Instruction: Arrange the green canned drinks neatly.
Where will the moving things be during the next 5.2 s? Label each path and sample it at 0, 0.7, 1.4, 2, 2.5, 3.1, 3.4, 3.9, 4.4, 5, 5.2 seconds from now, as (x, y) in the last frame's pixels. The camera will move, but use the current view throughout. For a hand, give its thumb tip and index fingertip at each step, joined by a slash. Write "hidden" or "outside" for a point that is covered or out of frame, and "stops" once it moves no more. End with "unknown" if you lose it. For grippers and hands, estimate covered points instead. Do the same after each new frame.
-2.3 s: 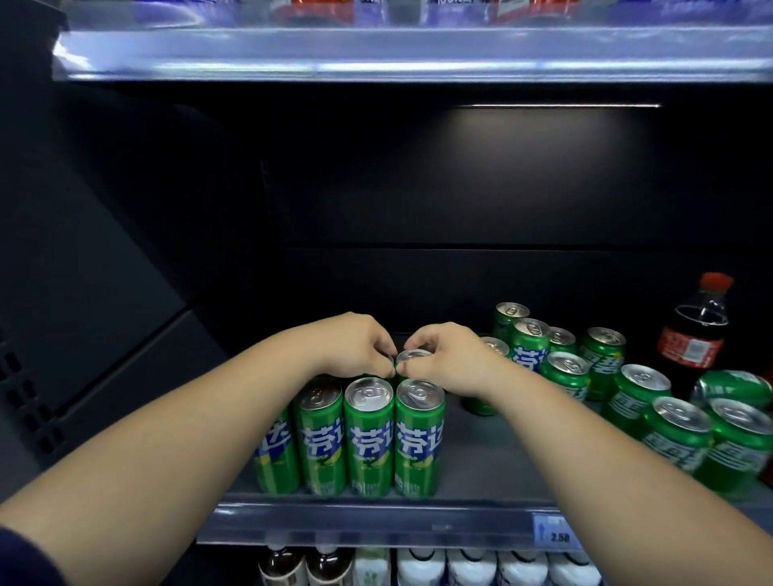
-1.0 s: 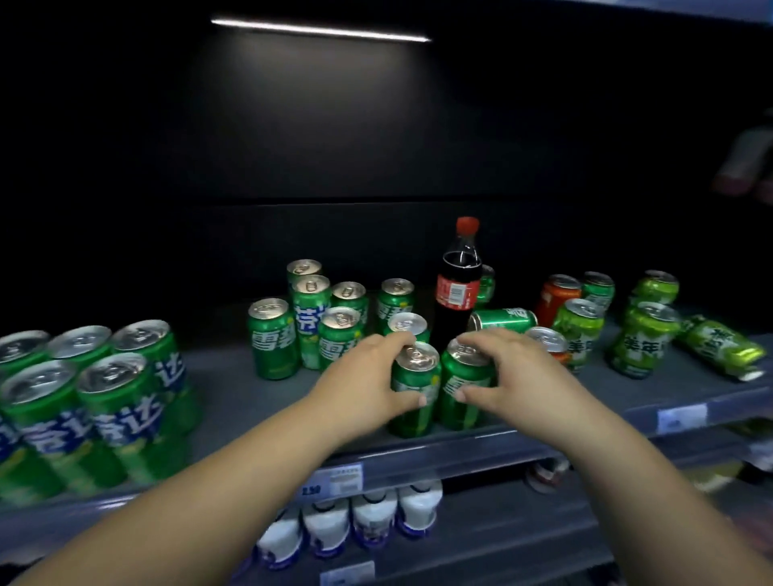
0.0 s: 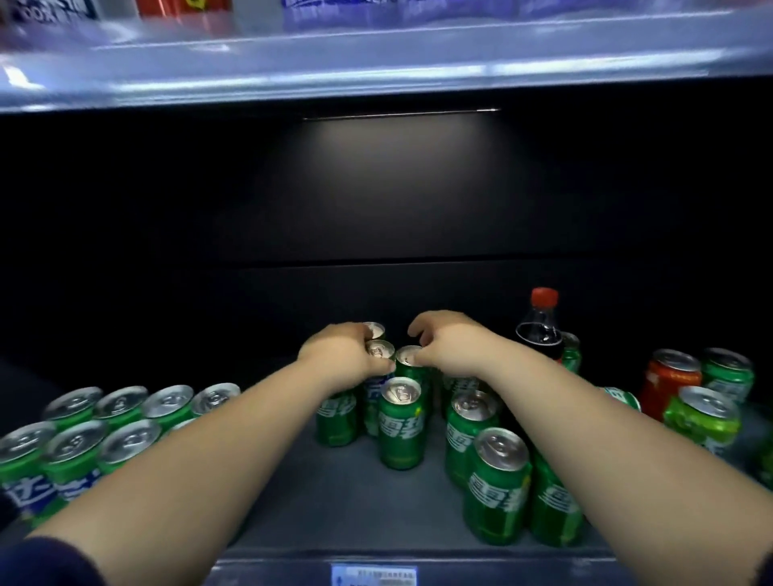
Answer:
tall green Fanta can: (378, 381) (301, 347) (282, 425) (272, 423) (268, 430) (269, 435) (271, 435) (268, 434) (267, 435) stops
tall green Fanta can: (373, 333) (369, 359) (344, 417) (329, 428) (317, 433) (322, 429) (319, 430) (321, 426) (325, 426) (320, 435) (316, 446)
left hand: (398, 366)/(375, 334) (304, 318)/(298, 284) (291, 403)/(283, 377) (279, 401)/(279, 378) (282, 408)/(268, 384) (274, 414)/(289, 386) (283, 410)/(297, 370) (281, 407)/(293, 370) stops
right hand: (403, 357)/(405, 331) (364, 346)/(350, 314) (337, 397)/(313, 354) (315, 403)/(322, 370) (306, 416)/(309, 371) (321, 410)/(312, 366) (309, 403)/(306, 373) (311, 438)/(325, 385) (311, 452)/(334, 389) (308, 459)/(329, 395) (306, 469)/(326, 403)

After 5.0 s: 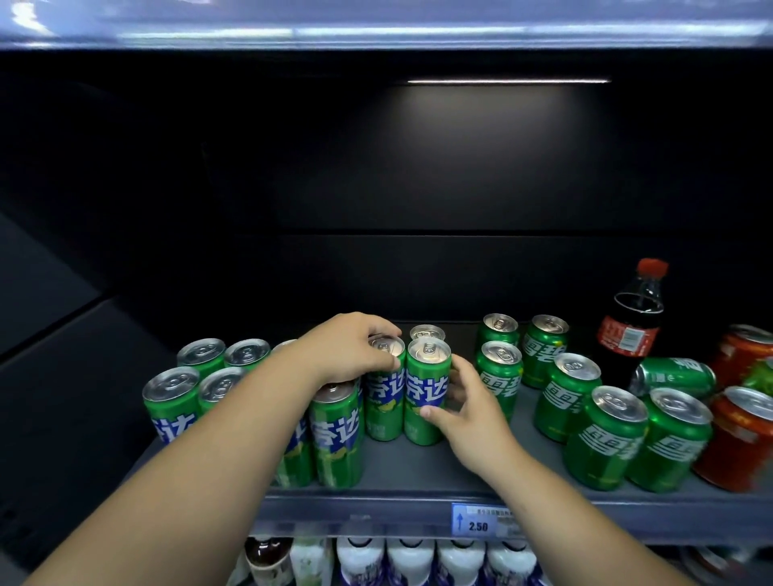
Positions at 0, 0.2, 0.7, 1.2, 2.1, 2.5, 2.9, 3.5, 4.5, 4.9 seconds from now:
tall green Fanta can: (385, 388) (383, 389) (385, 392) (385, 391) hidden hidden hidden (426, 391) (384, 381) (394, 357)
tall green Fanta can: (426, 391) (426, 400) (428, 394) (427, 391) (425, 389) (425, 389) (425, 389) (425, 389) (406, 422) (386, 428)
left hand: (401, 365)/(404, 334) (400, 364)/(403, 333) (399, 367)/(406, 335) (399, 367)/(407, 339) (736, 393)/(724, 374) outside/(754, 399) outside/(752, 369) (453, 411)/(433, 375) (386, 343)/(392, 338) (397, 354)/(397, 344)
right hand: (419, 412)/(435, 354) (420, 421)/(436, 361) (423, 415)/(436, 357) (419, 411)/(435, 352) outside outside outside (614, 419)/(587, 369) (401, 449)/(409, 398) (378, 453)/(393, 411)

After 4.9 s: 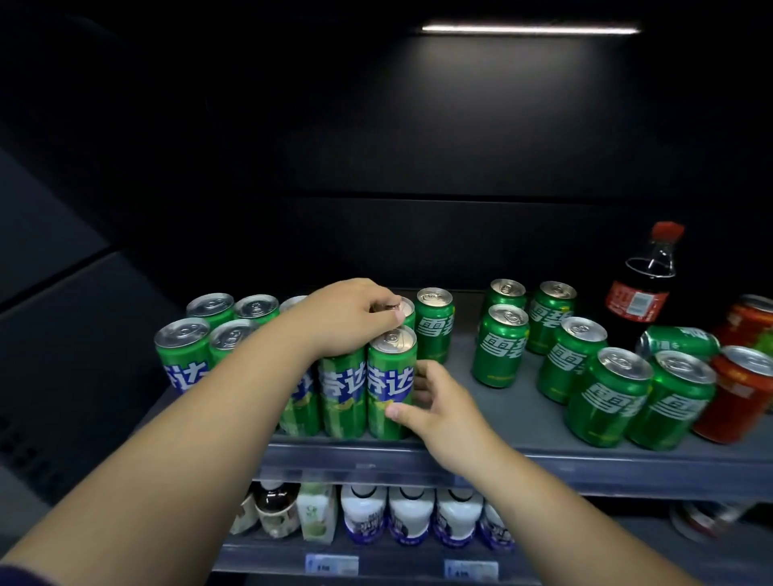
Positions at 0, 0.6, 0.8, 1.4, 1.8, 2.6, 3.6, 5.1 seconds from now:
tall green Fanta can: (391, 383) (393, 384) (392, 385) (409, 360) stops
green Sprite can: (609, 398) (609, 398) (609, 398) (609, 398) (611, 397) (610, 391) (516, 396) (516, 398)
green Sprite can: (672, 400) (672, 400) (672, 400) (672, 400) (664, 401) (650, 392) (570, 398) (574, 400)
green Sprite can: (571, 360) (571, 360) (571, 360) (571, 360) (571, 360) (571, 360) (571, 360) (552, 333)
left hand: (404, 310)/(404, 303) (415, 313)/(412, 316) (415, 314)/(410, 318) (477, 315)/(472, 284) (635, 430)/(610, 360) (661, 421)/(604, 365) (542, 433)/(518, 379) (520, 329)/(508, 303)
right hand: (384, 406)/(399, 368) (389, 407)/(400, 370) (389, 408)/(397, 370) (489, 384)/(494, 346) (675, 408)/(689, 391) (672, 423)/(682, 378) (591, 432)/(579, 392) (557, 332)/(557, 307)

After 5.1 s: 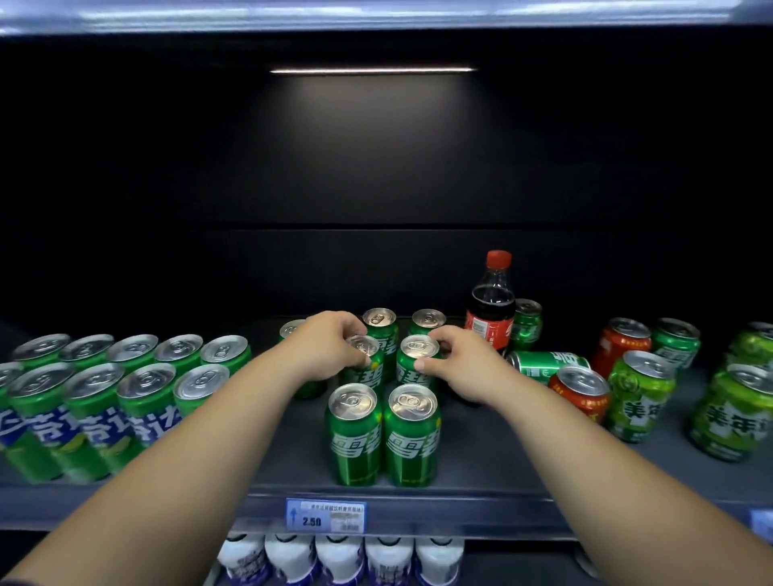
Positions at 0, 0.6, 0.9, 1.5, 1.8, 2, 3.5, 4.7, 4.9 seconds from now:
green Sprite can: (298, 350) (298, 350) (298, 350) (298, 350) (298, 350) (298, 350) (317, 313) (460, 391) (458, 384)
green Sprite can: (379, 330) (379, 330) (379, 330) (379, 330) (379, 330) (379, 330) (386, 310) (490, 435) (482, 436)
left hand: (370, 362)/(365, 334) (372, 366)/(365, 336) (373, 368)/(364, 339) (374, 370)/(362, 344) (375, 380)/(366, 351) (374, 383)/(367, 354) (313, 314)/(328, 266) (463, 398)/(477, 350) (460, 387)/(472, 357)
right hand: (412, 363)/(424, 336) (402, 357)/(415, 349) (397, 363)/(418, 343) (397, 363)/(409, 345) (404, 378)/(410, 355) (409, 382)/(410, 360) (382, 310)/(383, 266) (486, 438)/(497, 392) (480, 444)/(489, 391)

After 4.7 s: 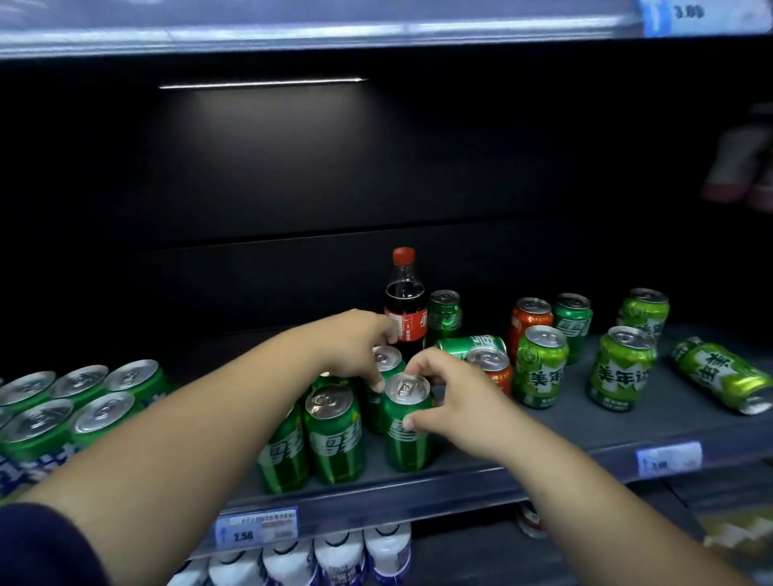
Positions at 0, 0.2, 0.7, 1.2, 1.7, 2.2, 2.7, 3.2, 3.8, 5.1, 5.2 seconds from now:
green Sprite can: (384, 384) (382, 378) (383, 365) (384, 365) (386, 369) stops
green Sprite can: (407, 422) (400, 424) (385, 427) stops
green Sprite can: (353, 327) (353, 327) (353, 327) (353, 327) (353, 327) (353, 327) (353, 327) (353, 327) (353, 327) (370, 329) (382, 324)
cola bottle with red cap: (406, 317) (406, 317) (406, 317) (406, 320) (442, 277) (637, 337) outside (720, 332) (711, 329) stops
left hand: (382, 390)/(395, 343) (379, 380)/(392, 351) (379, 369)/(390, 356) (391, 380)/(378, 357) (406, 366)/(397, 352) (550, 383)/(540, 361) (631, 438)/(621, 407) (639, 442)/(612, 412) (541, 370)/(511, 348) (373, 337)/(381, 306) (386, 328)/(392, 295)
right hand: (400, 425)/(407, 380) (396, 431)/(400, 380) (380, 432)/(382, 386) (396, 320)/(413, 269) (432, 281)/(442, 228) (631, 338)/(638, 269) outside (736, 332)/(728, 290) (646, 301)/(643, 214) (439, 313)/(444, 290) (442, 300)/(449, 275)

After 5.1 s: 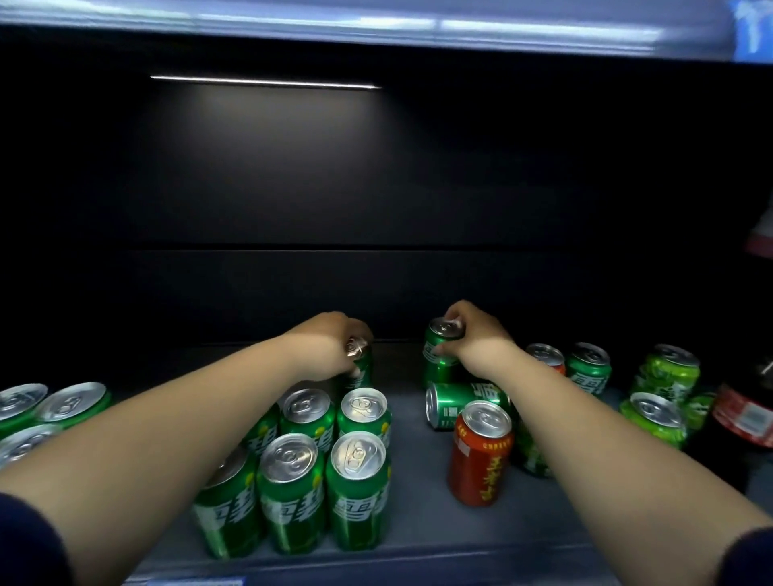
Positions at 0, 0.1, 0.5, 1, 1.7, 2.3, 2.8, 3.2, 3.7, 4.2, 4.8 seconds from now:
green Sprite can: (356, 362) (369, 359) (407, 377) (407, 407) (421, 413) (418, 412) (418, 411) (418, 417) stops
green Sprite can: (441, 349) (443, 342) (460, 360) (439, 439) (418, 495) (418, 484) stops
red can with yellow lettering: (479, 453) (479, 453) (479, 453) (479, 453) (479, 453) (479, 453) (479, 453) (479, 453) (479, 453) (479, 453) (476, 436)
left hand: (358, 373)/(372, 337) (372, 365)/(384, 327) (417, 363)/(425, 323) (423, 393)/(427, 371) (429, 417)/(438, 387) (427, 399)/(435, 389) (425, 398)/(439, 383) (424, 402)/(435, 403) (423, 402)/(436, 401) (445, 398)/(456, 365) (491, 445)/(492, 396)
right hand: (435, 352)/(443, 325) (440, 339)/(450, 311) (465, 355)/(476, 312) (448, 439)/(452, 381) (410, 518)/(431, 433) (419, 509)/(436, 447) (417, 518)/(436, 451) (427, 523)/(438, 451) (428, 519)/(434, 449) (493, 468)/(509, 451) (543, 376)/(531, 328)

